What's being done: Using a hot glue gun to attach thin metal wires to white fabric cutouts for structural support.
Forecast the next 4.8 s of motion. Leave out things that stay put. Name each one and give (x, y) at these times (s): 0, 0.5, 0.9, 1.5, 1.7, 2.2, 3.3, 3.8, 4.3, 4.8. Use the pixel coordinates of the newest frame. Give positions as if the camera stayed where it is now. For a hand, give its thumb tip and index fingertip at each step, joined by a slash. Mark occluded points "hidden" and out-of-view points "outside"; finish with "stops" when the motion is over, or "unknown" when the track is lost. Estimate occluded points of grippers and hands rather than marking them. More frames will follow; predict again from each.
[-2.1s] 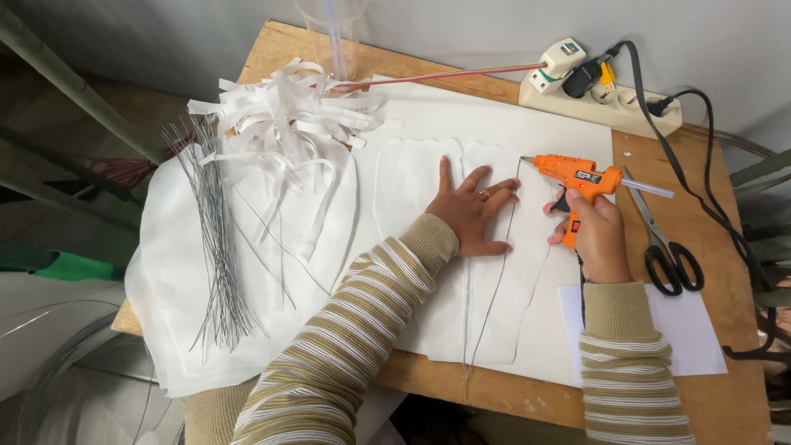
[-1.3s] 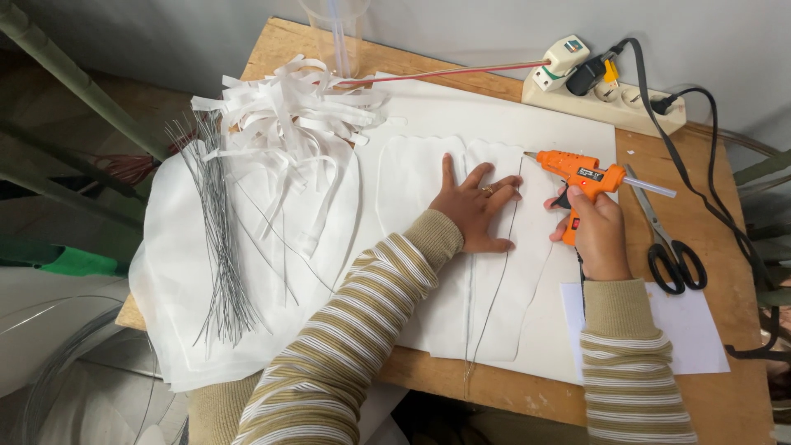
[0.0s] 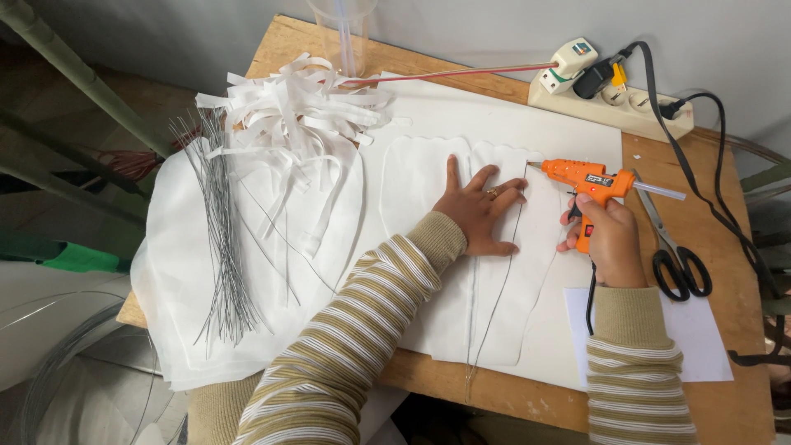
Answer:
orange hot glue gun: (590, 184) (589, 185) (590, 184) (587, 184) (590, 183) (638, 258) (683, 351) stops
white fabric strip: (326, 208) (326, 208) (326, 208) (326, 208) (326, 208) (326, 208) (326, 208) (315, 201) (481, 254) (510, 323)
right hand: (581, 196)/(570, 204) (578, 198)/(569, 207) (579, 198)/(570, 208) (577, 194)/(568, 203) (580, 194)/(571, 202) (634, 265)/(606, 267) (399, 213)/(389, 205) (327, 193)/(322, 191) (540, 286)/(527, 284) (558, 357)/(540, 343)

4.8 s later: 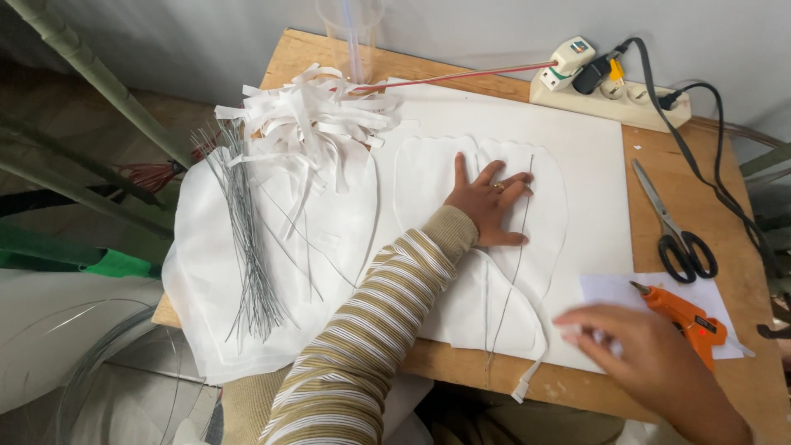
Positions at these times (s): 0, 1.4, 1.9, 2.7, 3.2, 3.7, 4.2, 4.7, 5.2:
white fabric strip: (525, 307) (536, 231) stops
right hand: (573, 336)/(555, 324) (546, 172)/(549, 162) (542, 170)/(544, 159) (539, 168)/(534, 156) (565, 172)/(542, 154) (537, 161)/(536, 164) (534, 165)/(537, 166) (546, 172)/(535, 166) (552, 172)/(532, 157)

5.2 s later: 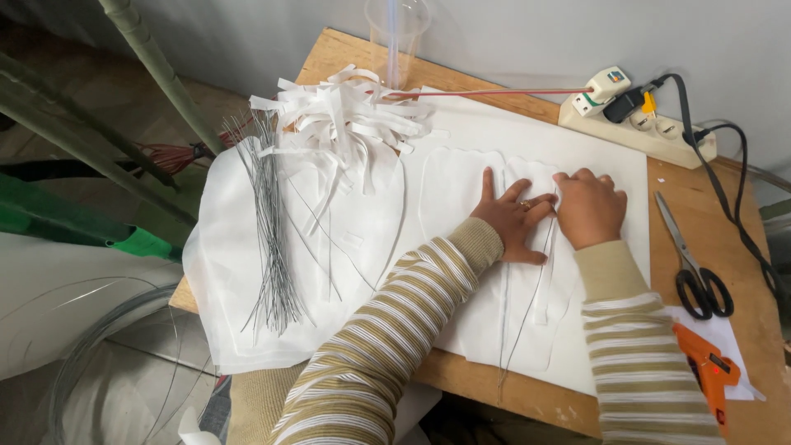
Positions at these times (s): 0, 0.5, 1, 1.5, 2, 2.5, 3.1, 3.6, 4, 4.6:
white fabric strip: (549, 253) (549, 252) (549, 252) (549, 252) (549, 251) (549, 254) (548, 251) (554, 248) (609, 200) (560, 200)
left hand: (542, 261)/(546, 221) (543, 260)/(547, 221) (547, 262)/(553, 210) (543, 260)/(547, 220) (543, 261)/(546, 220) (542, 260)/(545, 221) (548, 264)/(551, 211) (547, 265)/(550, 212) (552, 265)/(552, 208) (570, 180)/(591, 180)
right hand: (574, 196)/(555, 180) (595, 194)/(577, 168) (599, 186)/(594, 165) (596, 207)/(592, 175) (582, 201)/(578, 168) (588, 204)/(581, 172) (569, 277)/(574, 261) (558, 307)/(552, 300) (636, 213)/(644, 208) (613, 254)/(631, 233)

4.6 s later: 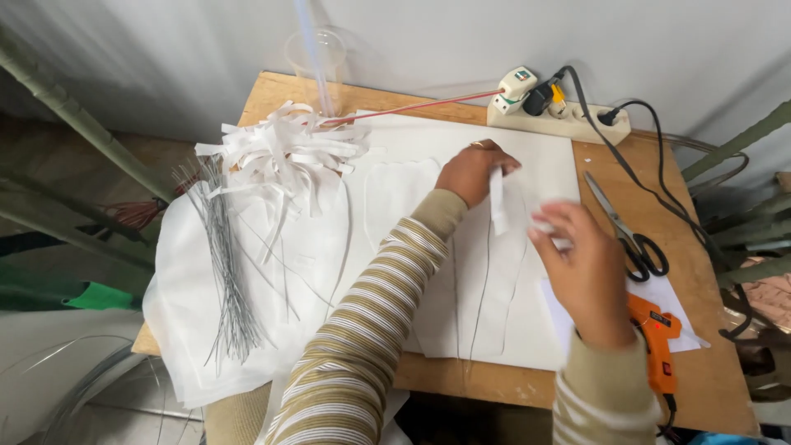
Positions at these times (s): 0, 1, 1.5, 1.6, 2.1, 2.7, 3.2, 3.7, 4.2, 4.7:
orange hot glue gun: (653, 325) (668, 322) (615, 275) (599, 244) (548, 198) (544, 199) stops
white fabric strip: (497, 192) (461, 153) (458, 150) (459, 150) (451, 152) stops
left hand: (499, 172)/(517, 169) (448, 134)/(469, 133) (444, 131)/(467, 129) (446, 132)/(469, 129) (443, 132)/(469, 131) stops
right hand: (529, 231)/(542, 209) (657, 345)/(660, 365) (599, 312)/(585, 288) (580, 277)/(571, 257) (538, 204)/(529, 206) (533, 206)/(525, 213) stops

